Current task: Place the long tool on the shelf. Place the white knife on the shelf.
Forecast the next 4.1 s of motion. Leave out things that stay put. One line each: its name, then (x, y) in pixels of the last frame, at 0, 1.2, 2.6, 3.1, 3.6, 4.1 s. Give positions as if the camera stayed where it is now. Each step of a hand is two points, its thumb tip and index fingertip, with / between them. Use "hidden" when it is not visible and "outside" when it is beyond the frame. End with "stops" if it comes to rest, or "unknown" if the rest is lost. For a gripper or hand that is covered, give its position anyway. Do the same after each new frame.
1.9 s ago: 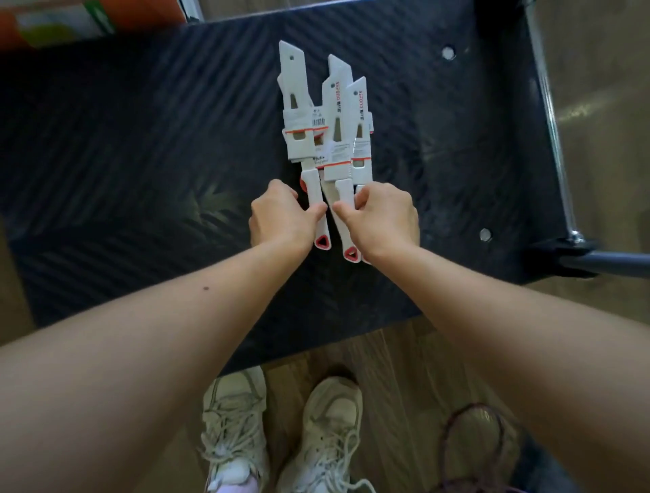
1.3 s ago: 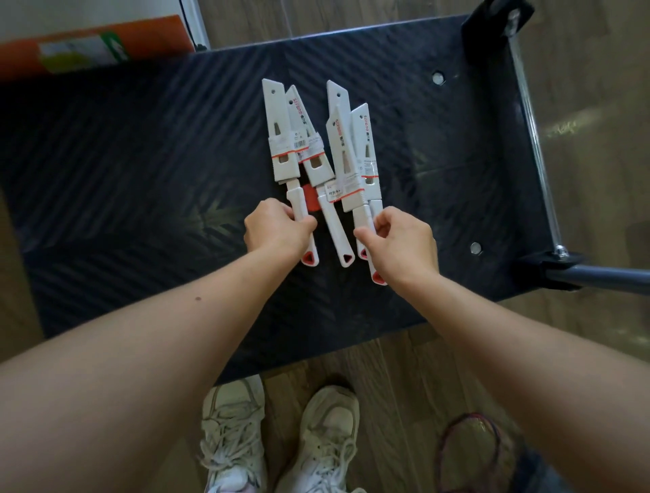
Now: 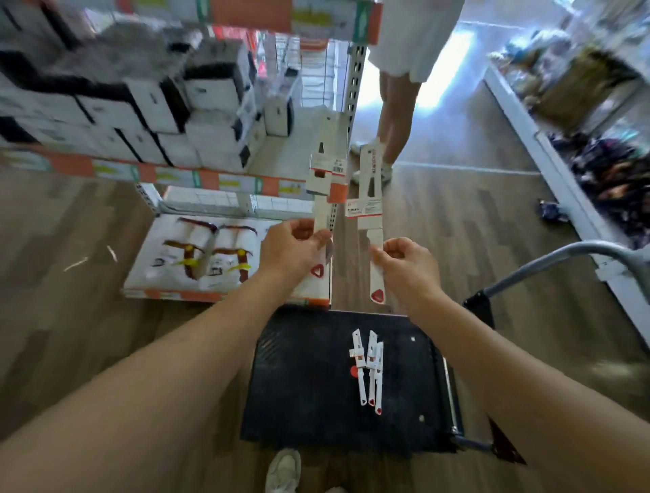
white knife in card sleeve: (322, 191) outside outside outside outside outside
white knife in card sleeve: (372, 221) outside outside outside outside outside
left hand: (328, 226)/(320, 220) outside outside outside outside outside
right hand: (368, 240)/(371, 248) outside outside outside outside outside

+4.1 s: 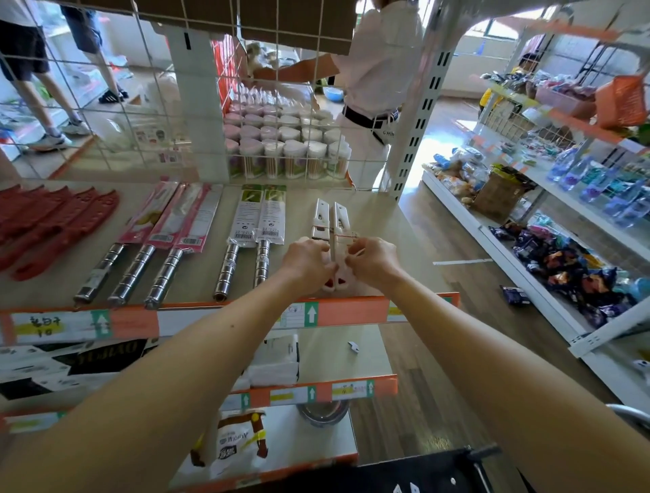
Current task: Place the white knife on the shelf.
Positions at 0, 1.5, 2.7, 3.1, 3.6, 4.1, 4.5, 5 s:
white knife in card sleeve: hidden outside outside outside outside outside outside (486, 420)
white knife in card sleeve: hidden outside outside outside outside outside outside (588, 455)
left hand: (335, 258)/(328, 244) outside/(530, 472) outside outside outside outside outside (500, 447)/(465, 429)
right hand: (350, 254)/(346, 254) outside/(595, 490) outside outside outside outside outside (540, 442)/(558, 458)

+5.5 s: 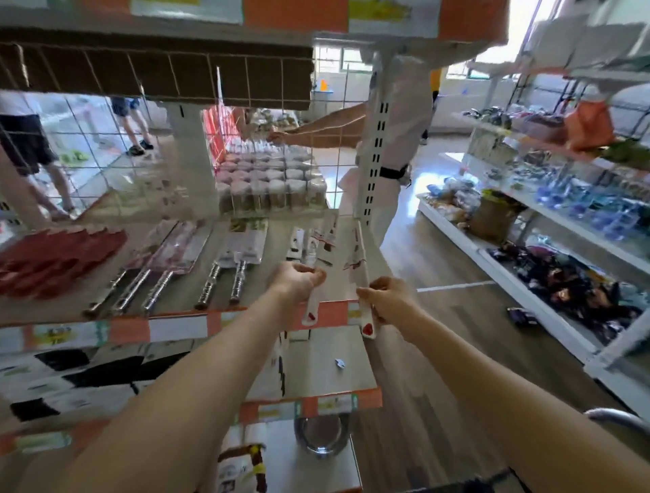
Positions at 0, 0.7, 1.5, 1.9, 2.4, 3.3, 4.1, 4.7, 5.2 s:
white knife in card sleeve: (362, 275) (360, 261) (344, 260) (342, 260) (345, 258) stops
left hand: (329, 272)/(318, 275) (328, 264)/(317, 264) (298, 253)/(297, 260) (306, 269)/(290, 276) (302, 274)/(289, 275) (281, 271)/(288, 261) (297, 268)/(301, 256) (321, 279)/(318, 259) (327, 281)/(320, 260)
right hand: (355, 288)/(361, 296) (358, 271)/(361, 282) (336, 266)/(345, 252) (323, 269)/(334, 258) (331, 266)/(340, 259) (341, 269)/(345, 262) (334, 274)/(340, 262) (325, 273)/(328, 268) (333, 275)/(331, 265)

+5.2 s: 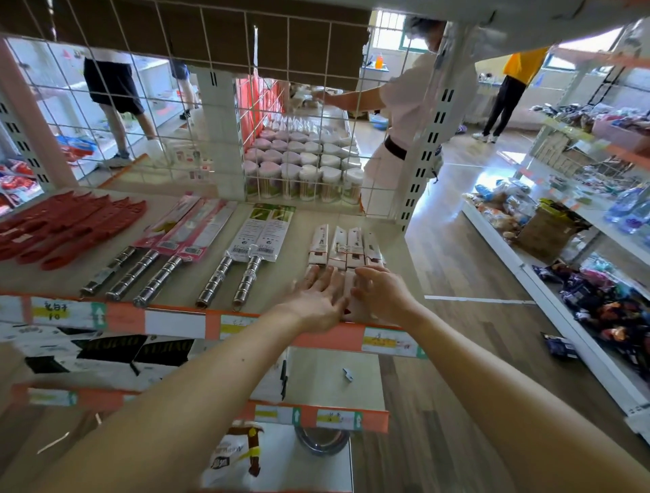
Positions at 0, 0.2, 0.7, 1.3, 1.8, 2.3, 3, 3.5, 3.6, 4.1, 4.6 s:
left hand: (345, 294)/(341, 266) (351, 303)/(356, 276) (355, 303)/(357, 275) (352, 298)/(349, 268) (349, 308)/(345, 272) outside/(419, 466) outside outside outside outside outside
right hand: (354, 286)/(353, 273) (364, 291)/(360, 278) (366, 285)/(361, 282) (378, 302)/(378, 286) (385, 321)/(392, 300) outside outside outside outside outside outside

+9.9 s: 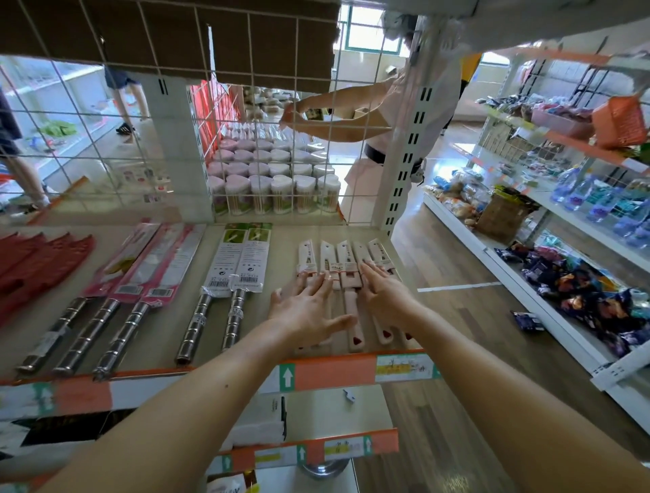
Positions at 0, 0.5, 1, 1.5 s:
left hand: (357, 316)/(332, 270) (355, 314)/(338, 277) (353, 314)/(335, 276) (319, 300)/(309, 270)
right hand: (361, 287)/(358, 258) (360, 291)/(365, 268) (359, 294)/(367, 268) (342, 298)/(344, 273)

